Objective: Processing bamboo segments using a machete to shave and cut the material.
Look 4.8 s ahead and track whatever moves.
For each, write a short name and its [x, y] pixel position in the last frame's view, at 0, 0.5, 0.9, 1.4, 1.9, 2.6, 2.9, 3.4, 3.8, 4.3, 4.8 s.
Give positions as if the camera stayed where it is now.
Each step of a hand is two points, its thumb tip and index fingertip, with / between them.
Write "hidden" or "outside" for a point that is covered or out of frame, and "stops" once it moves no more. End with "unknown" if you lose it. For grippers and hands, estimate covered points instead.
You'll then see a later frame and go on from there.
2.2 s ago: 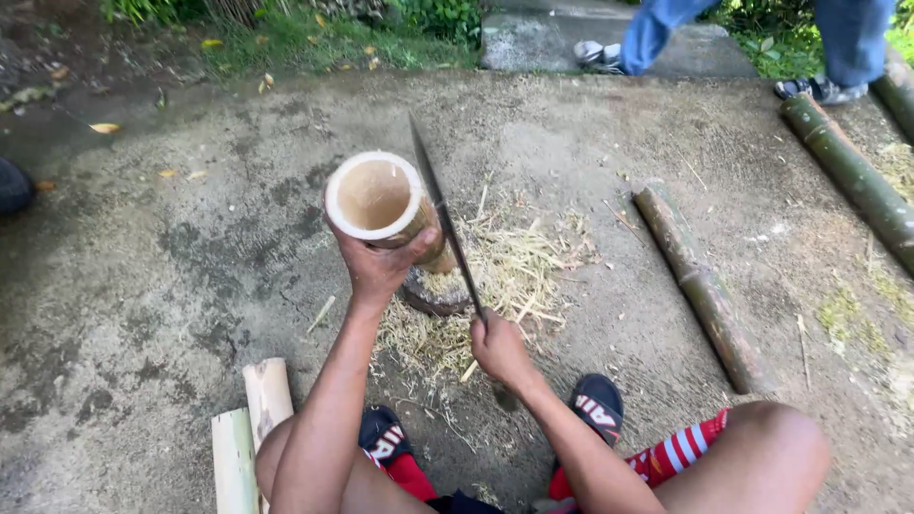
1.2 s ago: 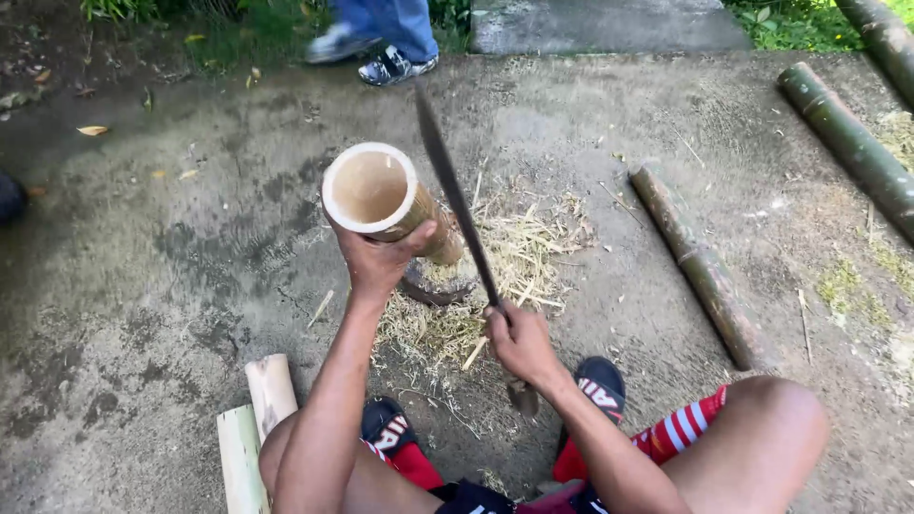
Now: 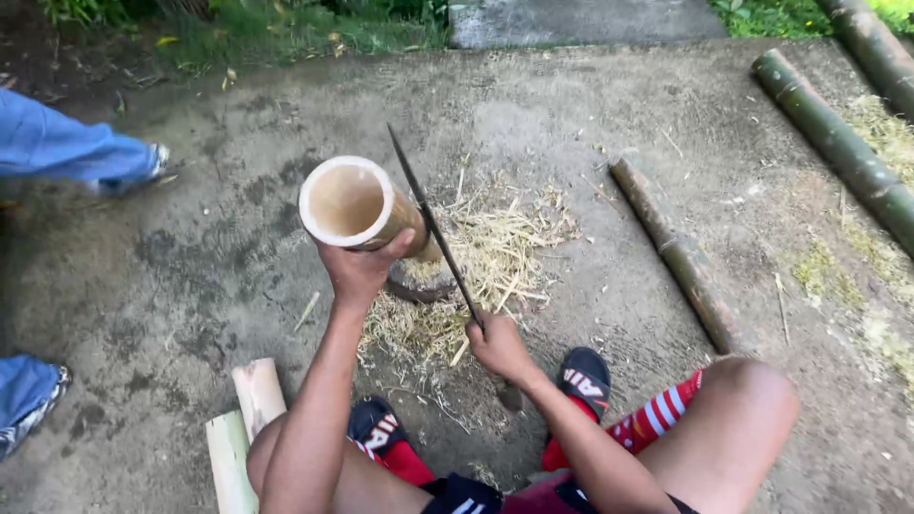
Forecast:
hollow tan shaved bamboo tube: [386, 224] [383, 220] [383, 222] [387, 229] [386, 213] [366, 230] [356, 233] [376, 249] stops
machete with long dark blade: [450, 267] [448, 270] [481, 215] [458, 270] [453, 263] [481, 303] [472, 286] [440, 272] [441, 264] [458, 265] [447, 260]
left hand: [415, 242]/[359, 201] [406, 234]/[341, 188] [400, 229]/[343, 189] [408, 231]/[355, 193] [410, 231]/[348, 184] [372, 241]/[315, 203] [356, 258]/[310, 204] [382, 287]/[324, 220] [386, 292]/[320, 228] [391, 290]/[324, 227] [402, 293]/[333, 224]
right hand: [475, 323]/[476, 328] [473, 322]/[472, 326] [490, 308]/[478, 312] [477, 325]/[476, 337] [471, 314]/[474, 320] [496, 352]/[494, 360] [478, 325]/[472, 336] [462, 309]/[462, 319] [461, 304]/[461, 309] [473, 299]/[475, 302] [464, 296]/[469, 303]

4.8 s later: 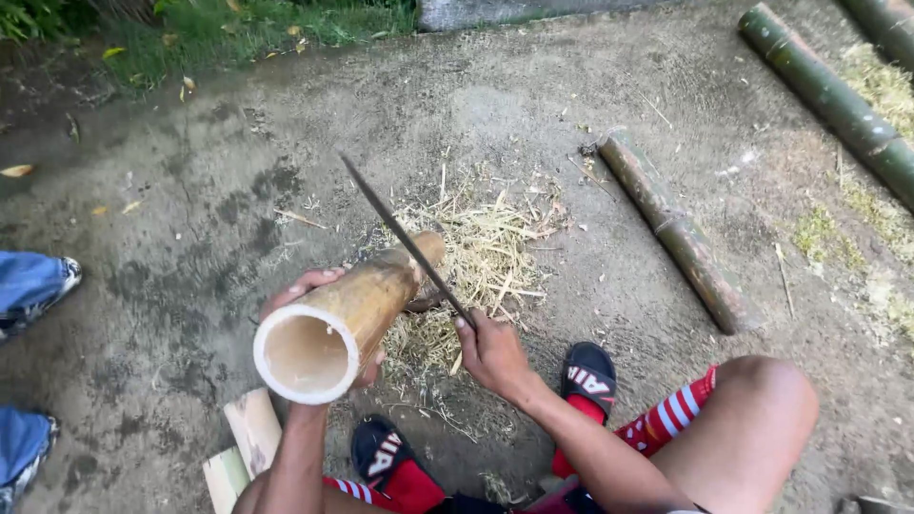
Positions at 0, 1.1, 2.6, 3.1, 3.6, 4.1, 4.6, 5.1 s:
hollow tan shaved bamboo tube: [361, 306] [369, 290] [348, 300] [343, 304] [339, 306] [341, 311] [343, 310] [338, 320]
machete with long dark blade: [438, 283] [447, 271] [415, 289] [418, 293] [432, 294] [427, 295] [416, 297] [463, 324]
left hand: [389, 350]/[300, 285] [392, 339]/[305, 281] [382, 319]/[350, 303] [362, 319]/[317, 294] [357, 329]/[338, 316] [359, 338]/[335, 314] [366, 338]/[358, 333] [353, 337]/[311, 319]
right hand: [461, 321]/[467, 327] [466, 319]/[473, 317] [444, 329]/[442, 331] [443, 324]/[448, 320] [452, 330]/[451, 339] [448, 334]/[450, 340] [443, 332]/[447, 337] [481, 340]/[478, 342]

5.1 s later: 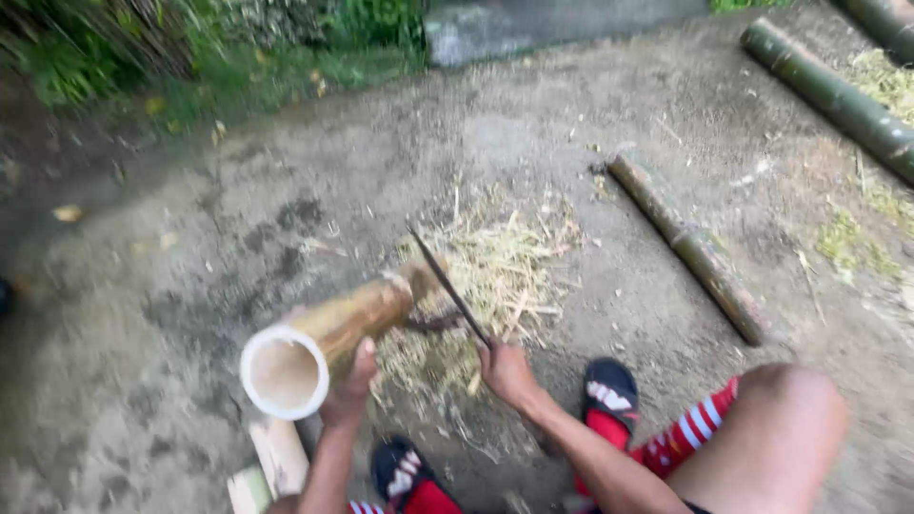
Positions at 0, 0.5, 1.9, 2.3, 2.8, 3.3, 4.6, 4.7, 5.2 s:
machete with long dark blade: [474, 324] [423, 311] [419, 306] [417, 302] [436, 307] [419, 298] [419, 299] [407, 310] [411, 313]
left hand: [366, 336]/[326, 319] [356, 344]/[280, 321] [350, 347]/[263, 330] [358, 347]/[273, 327] [357, 367]/[264, 337] [353, 369]/[257, 347] [357, 366]/[278, 335] [349, 360]/[281, 325] [353, 360]/[278, 328]
right hand: [492, 340]/[490, 342] [449, 337]/[451, 341] [450, 335]/[450, 341] [447, 330]/[452, 331] [463, 329]/[464, 340] [442, 329]/[453, 338] [442, 322]/[455, 324] [443, 328]/[451, 330] [447, 328]/[458, 338]

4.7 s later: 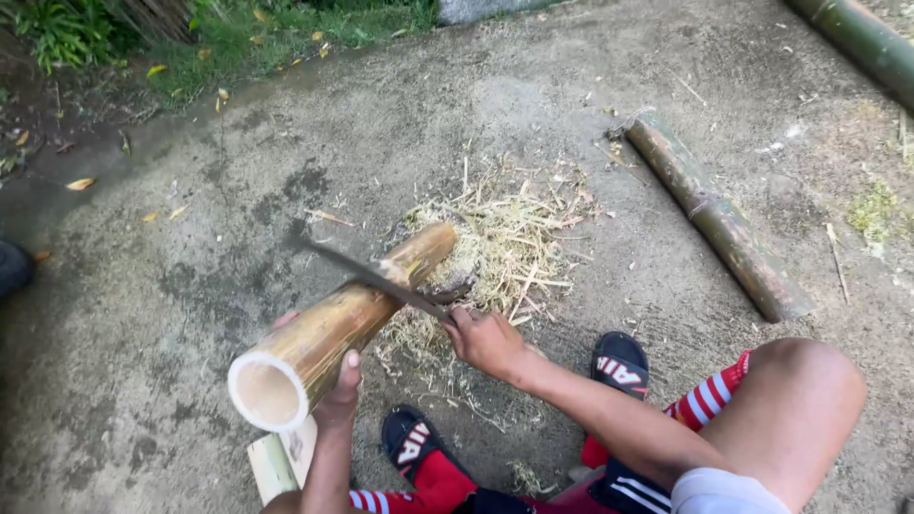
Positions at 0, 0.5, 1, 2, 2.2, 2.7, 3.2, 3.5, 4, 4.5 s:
machete with long dark blade: [416, 300] [419, 303] [442, 297] [455, 288] [440, 305] [437, 298] [446, 286] [441, 299] [442, 305] [440, 309]
left hand: [355, 352]/[288, 318] [359, 352]/[284, 322] [358, 360]/[287, 326] [365, 370]/[282, 331] [366, 366]/[285, 335] [364, 372]/[279, 343] [361, 373]/[278, 340] [366, 379]/[279, 341] [374, 374]/[294, 340] [374, 374]/[287, 339]
right hand: [452, 318]/[460, 320] [456, 318]/[467, 328] [468, 317]/[474, 313] [476, 319]/[478, 328] [464, 333]/[471, 333] [463, 327]/[470, 331] [473, 311]/[481, 314] [472, 308]/[481, 316] [471, 321]/[481, 328] [475, 318]/[481, 322]

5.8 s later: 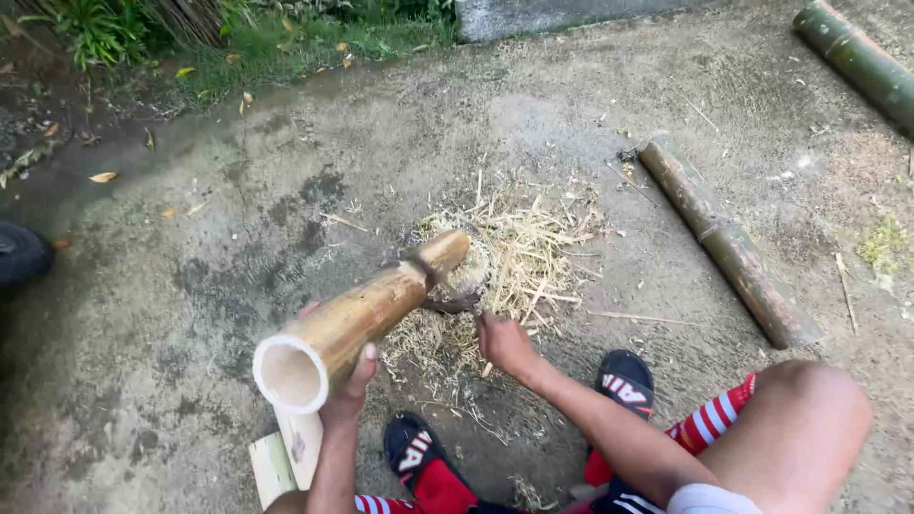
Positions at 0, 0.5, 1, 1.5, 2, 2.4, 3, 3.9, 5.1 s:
hollow tan shaved bamboo tube: [364, 310] [351, 299] [358, 306] [354, 306] [345, 304] [341, 298] [340, 279] [363, 305] [383, 309]
machete with long dark blade: [460, 298] [436, 309] [475, 284] [450, 297] [522, 322] [518, 342] [488, 336] [409, 354] [380, 343]
left hand: [374, 348]/[301, 310] [349, 330]/[305, 307] [358, 339]/[297, 309] [361, 351]/[300, 326] [342, 342]/[286, 306] [331, 321]/[271, 298] [327, 307]/[221, 258] [359, 377]/[265, 315] [374, 390]/[285, 327]
right hand: [478, 312]/[481, 319] [467, 330]/[472, 332] [488, 304]/[488, 317] [481, 326]/[485, 328] [519, 330]/[522, 344] [517, 348]/[513, 368] [499, 360]/[490, 371] [457, 383]/[453, 366] [435, 383]/[435, 378]

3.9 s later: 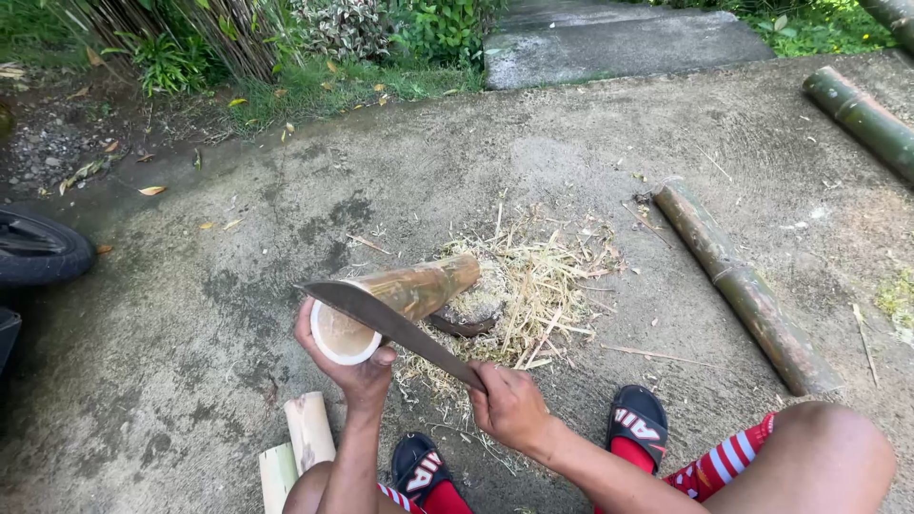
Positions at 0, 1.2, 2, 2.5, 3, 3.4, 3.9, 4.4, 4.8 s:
hollow tan shaved bamboo tube: [397, 297] [415, 302] [413, 312] [416, 307] [412, 307] [413, 295] [410, 292] [413, 299] [410, 305]
machete with long dark blade: [433, 351] [408, 336] [438, 325] [397, 340] [436, 316] [399, 338] [404, 334] [458, 304] [469, 312]
left hand: [391, 359]/[309, 300] [404, 374]/[326, 312] [392, 380]/[320, 322] [401, 388]/[331, 320] [393, 383]/[322, 322] [391, 371]/[315, 318] [386, 362]/[312, 315] [393, 376]/[320, 320] [380, 372]/[310, 318]
right hand: [476, 381]/[473, 365] [457, 377]/[457, 372] [464, 358]/[467, 367] [454, 382]/[456, 376] [460, 356]/[463, 361] [450, 382]/[452, 379] [459, 379]/[454, 357] [467, 350]/[464, 344] [478, 336]/[482, 348]

